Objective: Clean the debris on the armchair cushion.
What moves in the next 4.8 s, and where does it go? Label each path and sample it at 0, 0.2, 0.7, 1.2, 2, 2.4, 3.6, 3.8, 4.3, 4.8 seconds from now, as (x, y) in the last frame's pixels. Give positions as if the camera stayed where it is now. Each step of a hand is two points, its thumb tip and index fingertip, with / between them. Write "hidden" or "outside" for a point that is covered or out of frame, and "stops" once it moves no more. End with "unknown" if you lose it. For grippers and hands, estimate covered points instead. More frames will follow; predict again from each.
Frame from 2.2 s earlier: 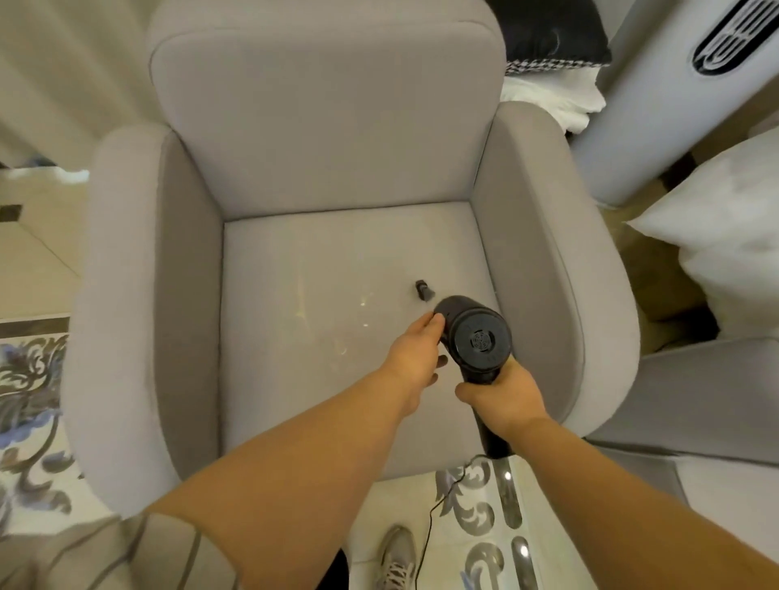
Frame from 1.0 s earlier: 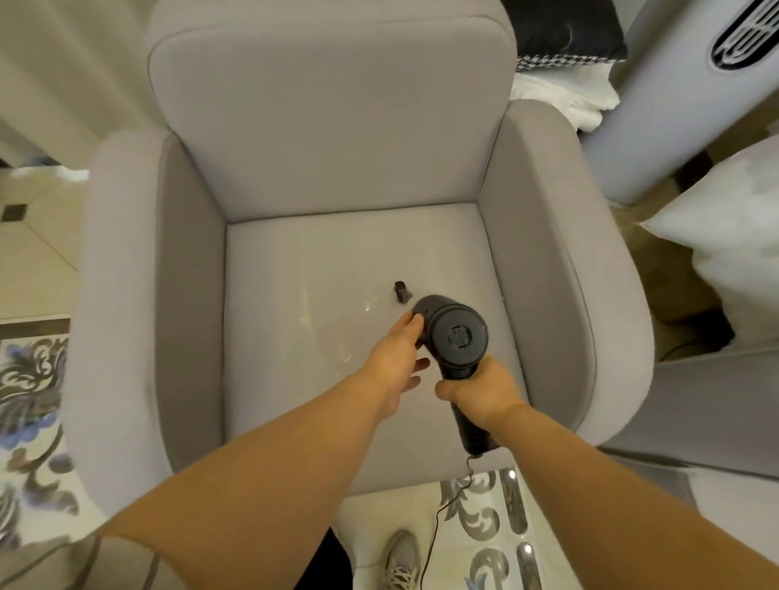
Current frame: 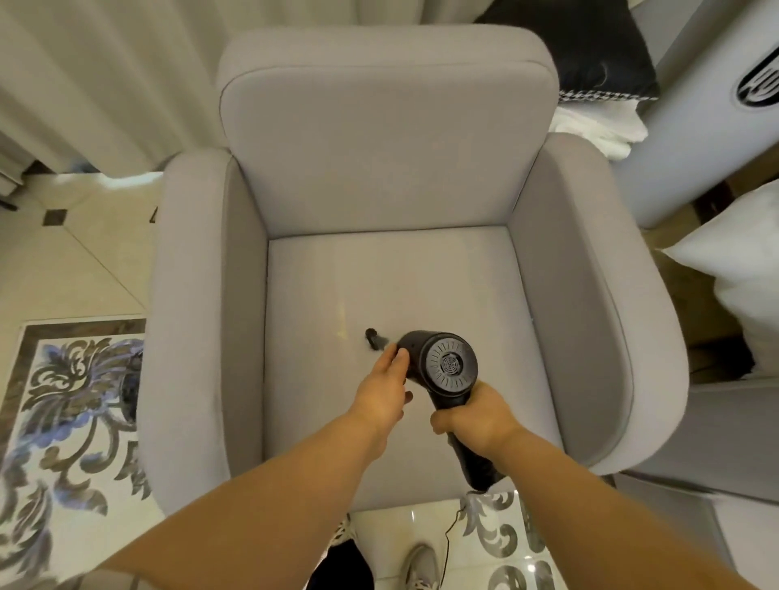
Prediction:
black handheld vacuum cleaner: (439, 362) (445, 349) (433, 394) (471, 437) (470, 500) (459, 502) (448, 546) (426, 536) (550, 493) (445, 489)
left hand: (404, 348)/(397, 340) (410, 339)/(400, 328) (398, 379)/(390, 364) (440, 426)/(433, 402) (436, 494)/(432, 464) (422, 500)/(417, 468) (414, 541)/(411, 509) (391, 533)/(388, 503) (520, 481)/(512, 457) (413, 472)/(407, 454)
right hand: (433, 427)/(437, 401) (433, 413)/(440, 392) (422, 461)/(427, 440) (454, 503)/(461, 479) (451, 575)/(459, 542) (442, 575)/(450, 542) outside/(436, 586) outside/(416, 575) (517, 550)/(530, 526) (428, 569)/(435, 531)

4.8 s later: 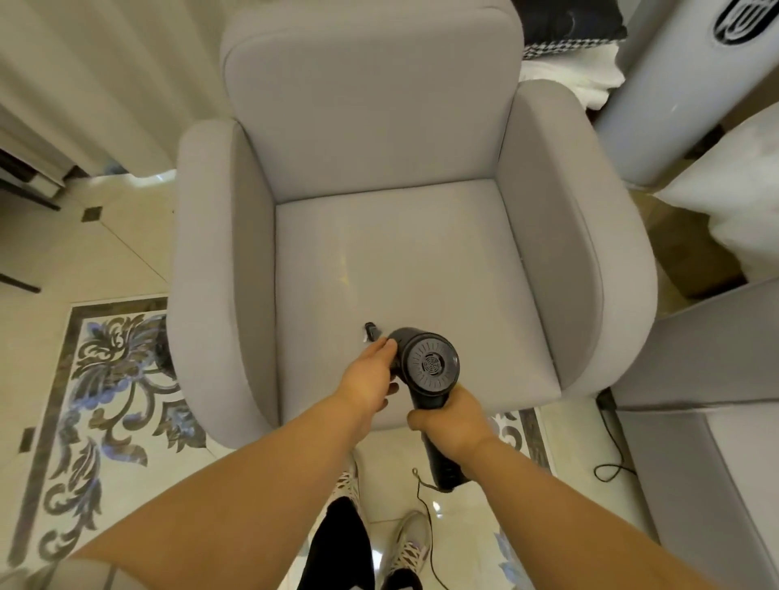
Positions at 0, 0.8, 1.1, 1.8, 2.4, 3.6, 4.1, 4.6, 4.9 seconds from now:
black handheld vacuum cleaner: (424, 360) (425, 315) (442, 316) (412, 393) (393, 391) (361, 323) (369, 306) (361, 296) (328, 275)
left hand: (393, 340)/(392, 339) (392, 297)/(396, 302) (411, 300)/(412, 301) (374, 380)/(376, 371) (354, 378)/(354, 371) (322, 309)/(329, 308) (334, 290)/(348, 292) (329, 281)/(341, 287) (297, 263)/(307, 268)
right hand: (410, 422)/(418, 398) (409, 370)/(418, 351) (425, 373)/(435, 355) (397, 467)/(408, 440) (383, 460)/(391, 439) (349, 385)/(359, 366) (355, 361)/(365, 346) (348, 346)/(357, 328) (319, 327)/(327, 307)

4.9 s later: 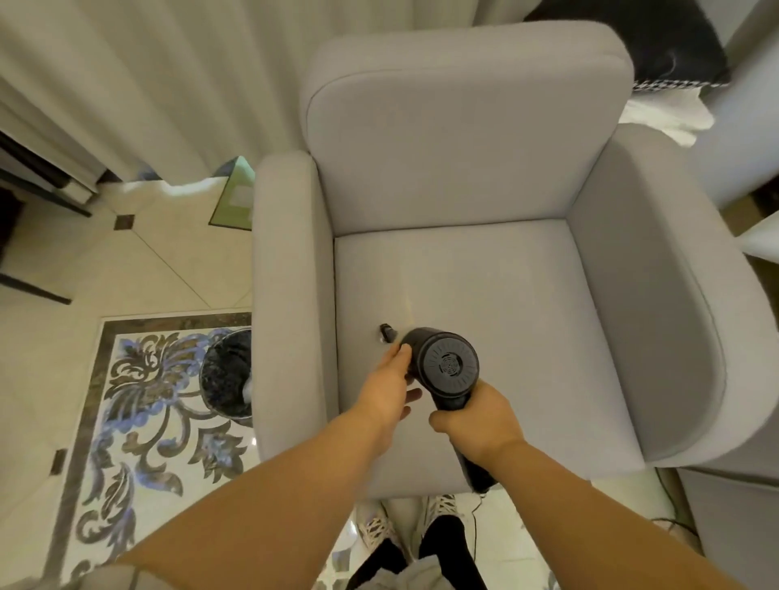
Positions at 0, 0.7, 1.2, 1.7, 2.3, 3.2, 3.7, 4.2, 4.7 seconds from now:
black handheld vacuum cleaner: (441, 360) (428, 334) (454, 319) (472, 321) (462, 316) (469, 281) (469, 367) (516, 405) (473, 388)
left hand: (408, 346)/(408, 343) (396, 323)/(401, 324) (420, 307)/(424, 309) (439, 310)/(446, 313) (430, 305)/(436, 309) (436, 267)/(434, 270) (432, 353)/(434, 347) (480, 390)/(475, 379) (440, 372)/(436, 367)
right hand: (434, 422)/(442, 399) (424, 387)/(430, 364) (449, 374)/(454, 350) (468, 374)/(474, 350) (460, 370)/(464, 345) (465, 335)/(466, 318) (459, 432)/(462, 412) (495, 466)/(506, 449) (459, 448)/(467, 427)

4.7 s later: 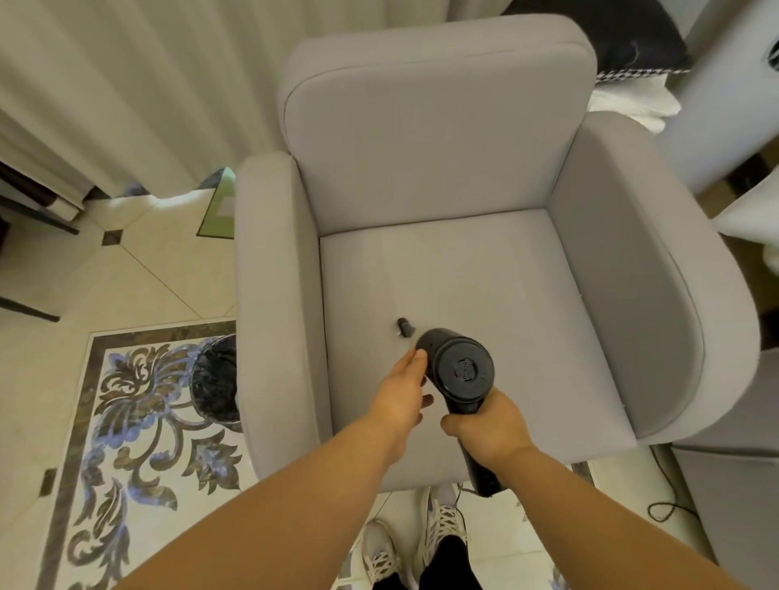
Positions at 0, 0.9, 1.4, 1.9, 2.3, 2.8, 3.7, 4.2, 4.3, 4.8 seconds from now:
black handheld vacuum cleaner: (456, 365) (461, 299) (452, 278) (429, 275) (412, 270) (443, 352) (401, 450) (414, 447) (418, 427) (410, 318)
left hand: (422, 350)/(420, 348) (431, 294)/(428, 298) (416, 268)/(418, 275) (394, 267)/(394, 280) (380, 262)/(378, 270) (408, 346)/(402, 343) (360, 456)/(361, 439) (369, 450)/(370, 436) (374, 428)/(375, 416) (376, 320)/(376, 319)
right hand: (445, 425)/(452, 404) (451, 357)/(456, 339) (452, 332)/(454, 312) (446, 323)/(443, 302) (427, 317)/(420, 297) (458, 411)/(451, 385) (421, 520)/(415, 487) (436, 524)/(433, 496) (435, 500)/(432, 471) (426, 367)/(419, 341)

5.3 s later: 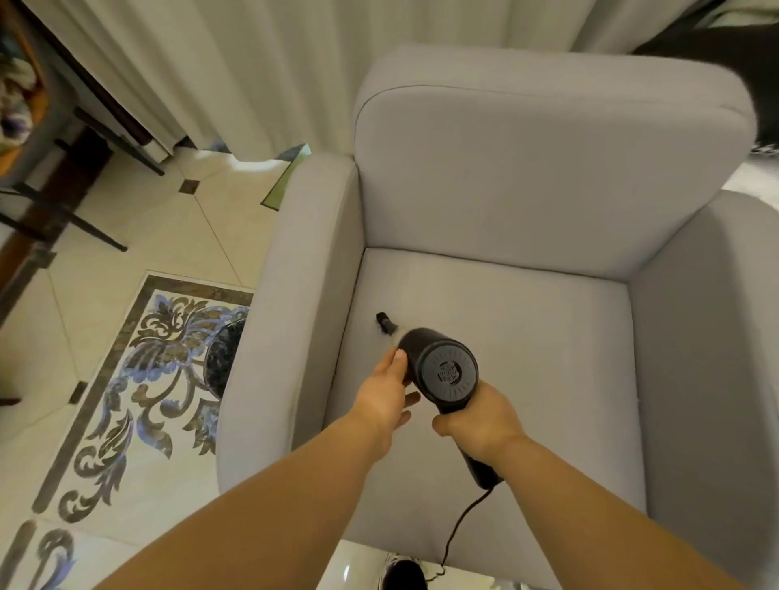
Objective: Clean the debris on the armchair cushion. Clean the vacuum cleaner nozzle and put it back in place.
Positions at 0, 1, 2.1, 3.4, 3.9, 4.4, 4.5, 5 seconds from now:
black handheld vacuum cleaner: (439, 365) (493, 406) (515, 546) outside outside (63, 464) (73, 430) (134, 331)
left hand: (402, 352)/(404, 349) (451, 384)/(454, 382) (482, 514)/(482, 506) outside outside/(14, 585) outside/(25, 455) outside/(29, 436) (84, 348)/(104, 313)
right hand: (437, 424)/(441, 400) (480, 479)/(488, 457) outside outside outside (59, 569)/(62, 538) (67, 532)/(72, 494) (90, 402)/(99, 392)

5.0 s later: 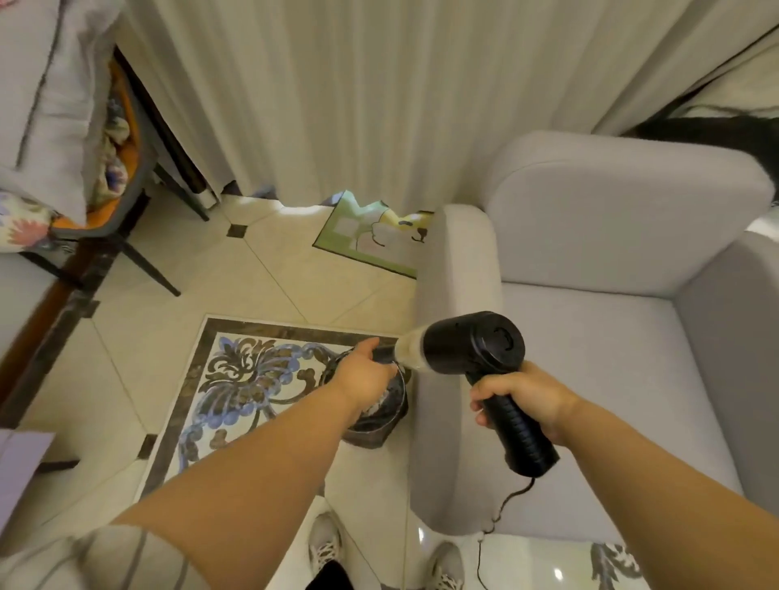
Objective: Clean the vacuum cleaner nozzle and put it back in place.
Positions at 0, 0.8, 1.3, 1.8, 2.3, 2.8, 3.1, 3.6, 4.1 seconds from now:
black handheld vacuum cleaner: (460, 347) (463, 323) (476, 355) (498, 351) (503, 361) (513, 352) (513, 351) (511, 348) (517, 353)
left hand: (391, 366)/(375, 339) (442, 359)/(433, 319) (443, 366)/(443, 329) (383, 332)/(384, 293) (350, 304)/(354, 301) (335, 319)/(341, 317) (359, 325)/(362, 315) (343, 333)/(344, 331) (369, 313)/(364, 311)
right hand: (472, 399)/(469, 392) (459, 314)/(479, 282) (448, 356)/(450, 327) (417, 342)/(409, 320) (400, 333)/(388, 311) (410, 333)/(391, 317) (410, 333)/(393, 325) (413, 334)/(400, 333) (415, 337)/(406, 315)

